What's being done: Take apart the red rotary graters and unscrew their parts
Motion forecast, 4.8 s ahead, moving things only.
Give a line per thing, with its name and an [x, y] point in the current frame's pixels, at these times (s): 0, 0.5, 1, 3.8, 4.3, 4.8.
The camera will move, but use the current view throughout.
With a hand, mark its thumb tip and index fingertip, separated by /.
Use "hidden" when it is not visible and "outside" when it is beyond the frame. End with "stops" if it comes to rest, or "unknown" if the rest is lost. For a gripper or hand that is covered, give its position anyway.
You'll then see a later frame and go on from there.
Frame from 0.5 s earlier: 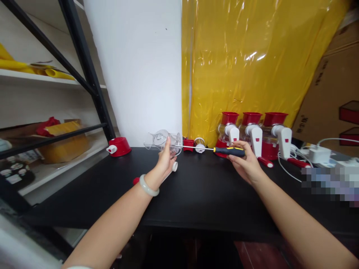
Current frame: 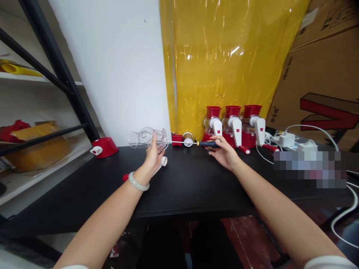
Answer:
black and yellow screwdriver: [198, 143] [201, 143] [200, 142] [203, 145] [207, 145] [208, 145]
right hand: [215, 141]/[213, 140] [219, 136]/[216, 141] [214, 141]/[213, 139] [214, 140]/[216, 141] [217, 140]/[221, 141] [218, 140]/[221, 141]

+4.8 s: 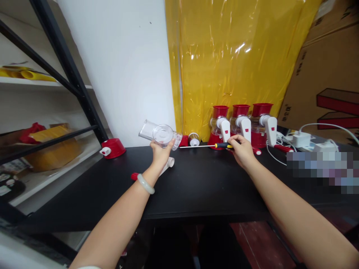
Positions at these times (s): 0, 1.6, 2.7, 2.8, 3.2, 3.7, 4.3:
black and yellow screwdriver: [215, 146] [211, 146] [207, 147] [205, 146] stops
right hand: [227, 140]/[230, 141] [224, 141]/[225, 143] [223, 140]/[221, 142] [221, 141]/[223, 140] [226, 137]/[221, 142] [224, 138]/[220, 141] [219, 143]/[220, 142]

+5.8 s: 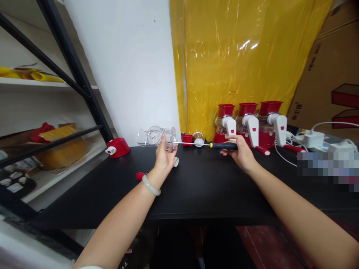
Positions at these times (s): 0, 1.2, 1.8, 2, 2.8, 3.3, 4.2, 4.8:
right hand: [234, 139]/[229, 140] [228, 143]/[229, 139] [227, 146]/[230, 137] [234, 137]/[228, 141] [230, 145]/[232, 138] [232, 141]/[229, 140] stops

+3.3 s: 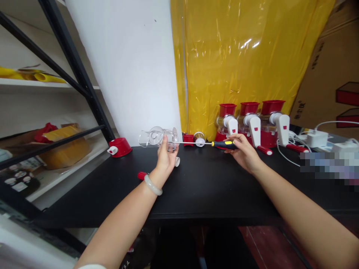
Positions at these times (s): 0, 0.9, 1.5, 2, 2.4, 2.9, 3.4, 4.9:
black and yellow screwdriver: [213, 143] [215, 144] [214, 144] [213, 144] [214, 144] [218, 143] [228, 144] [214, 153]
clear plastic grater housing: [158, 137] [160, 138] [159, 137] [159, 137] [159, 137] [159, 136] [192, 148] [180, 139]
left hand: [166, 135]/[167, 138] [168, 136]/[168, 138] [166, 135]/[167, 137] [166, 135]/[167, 138] [165, 135]/[167, 137] [163, 134]/[165, 136] [195, 163]/[181, 146] [184, 144]/[176, 135]
right hand: [233, 140]/[231, 139] [236, 141]/[232, 135] [234, 139]/[231, 137] [231, 141]/[231, 140] [231, 143]/[231, 139] [231, 141]/[233, 139] [240, 141]/[242, 140] [223, 155]/[223, 150]

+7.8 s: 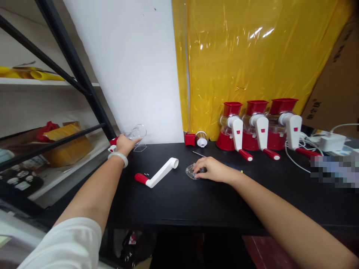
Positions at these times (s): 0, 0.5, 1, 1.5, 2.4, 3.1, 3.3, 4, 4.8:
black and yellow screwdriver: [204, 156] [204, 156] [204, 156] [217, 166] [217, 167] [215, 159] [212, 139] [206, 146] [204, 149]
clear plastic ring plate: [193, 171] [193, 163] [195, 163] [143, 162] stops
white crank handle with red grip: [159, 175] [159, 175] [161, 168] [173, 151] [142, 150] [151, 150] [160, 144] [168, 153] [170, 152]
left hand: [141, 140]/[127, 137] [148, 142]/[131, 134] [169, 169]/[168, 163] [181, 155]/[182, 147] [154, 157]/[152, 153] [164, 143]/[158, 146] [170, 135]/[167, 142] [176, 146]/[173, 152] [178, 147]/[175, 151]
right hand: [194, 178]/[193, 176] [197, 166]/[195, 166] [199, 166]/[196, 161] [226, 172]/[227, 167] [224, 169]/[223, 164] [223, 159]/[222, 158] [221, 141]/[222, 142] [228, 152]/[225, 151] [226, 154]/[224, 153]

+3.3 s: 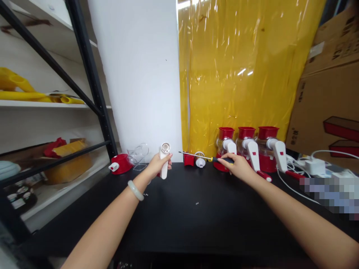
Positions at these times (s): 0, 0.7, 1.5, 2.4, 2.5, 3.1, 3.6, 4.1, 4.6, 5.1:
black and yellow screwdriver: [211, 159] [207, 165] [205, 168] [204, 168] [204, 168] [204, 168] [205, 167] [210, 169] stops
white crank handle with red grip: [164, 162] [171, 171] [173, 170] [170, 168] [169, 168] [167, 167] [172, 174] [173, 174] [171, 180] [173, 174]
left hand: [174, 154]/[170, 160] [179, 164]/[175, 170] [180, 166]/[177, 169] [178, 165]/[174, 166] [177, 165]/[173, 167] [176, 165]/[173, 167] [181, 170]/[177, 170] [179, 172]/[178, 170] [182, 177]/[179, 176] [179, 173]/[177, 172]
right hand: [219, 161]/[220, 162] [225, 172]/[223, 171] [224, 174]/[222, 173] [224, 173]/[222, 173] [223, 173]/[222, 173] [224, 178]/[221, 174] [225, 169]/[223, 169] [226, 166]/[232, 178] [230, 171]/[230, 171] [227, 164]/[230, 175]

